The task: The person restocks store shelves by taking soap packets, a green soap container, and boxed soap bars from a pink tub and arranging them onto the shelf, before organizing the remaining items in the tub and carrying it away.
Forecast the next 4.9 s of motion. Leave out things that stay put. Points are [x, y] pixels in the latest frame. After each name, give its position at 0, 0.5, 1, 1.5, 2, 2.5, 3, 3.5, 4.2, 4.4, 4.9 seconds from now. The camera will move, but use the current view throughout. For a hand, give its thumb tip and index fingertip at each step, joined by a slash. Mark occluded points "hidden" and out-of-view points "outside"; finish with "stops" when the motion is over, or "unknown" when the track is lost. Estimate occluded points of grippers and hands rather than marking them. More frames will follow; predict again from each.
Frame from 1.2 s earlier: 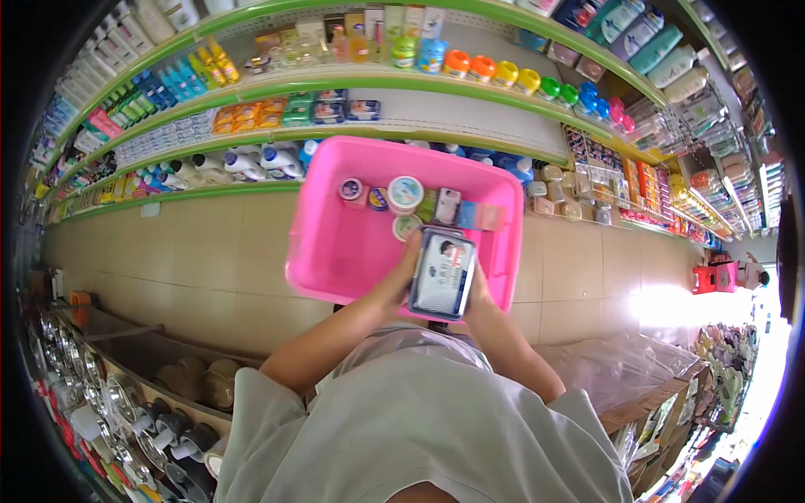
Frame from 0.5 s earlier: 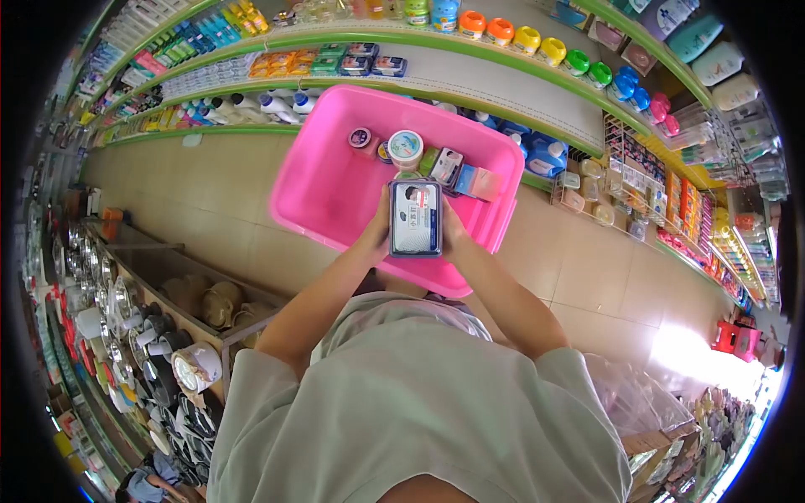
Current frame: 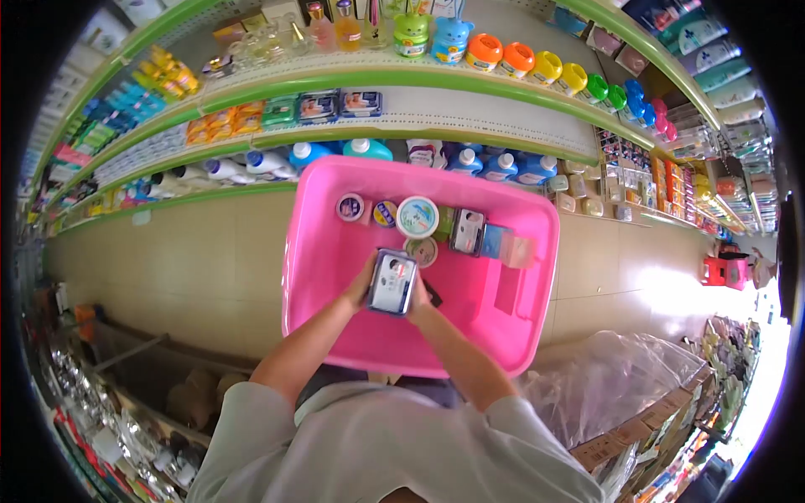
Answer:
stack of navy and white soap boxes: [392, 282] [373, 273] stops
pink plastic tub: [419, 267] [419, 267] [419, 267] [419, 267] [416, 271] [415, 268] [376, 283] [303, 284] [278, 288] [280, 282] [278, 278]
left hand: [375, 251]/[404, 261] [361, 243]/[381, 253] [356, 249]/[350, 248] [304, 316]/[277, 288] [302, 324]/[288, 316] [303, 332]/[295, 321] [276, 344]/[266, 332] [213, 340]/[203, 337] [283, 364]/[271, 367] [284, 370]/[276, 373] [288, 372]/[280, 380]
right hand: [414, 262]/[388, 263] [400, 255]/[376, 253] [386, 283]/[403, 276] [526, 320]/[561, 308] [529, 302]/[546, 285] [532, 292]/[544, 274] [499, 310]/[514, 290] [399, 317]/[426, 290] [376, 238]/[392, 192] [368, 230]/[371, 207] [367, 230]/[373, 210]

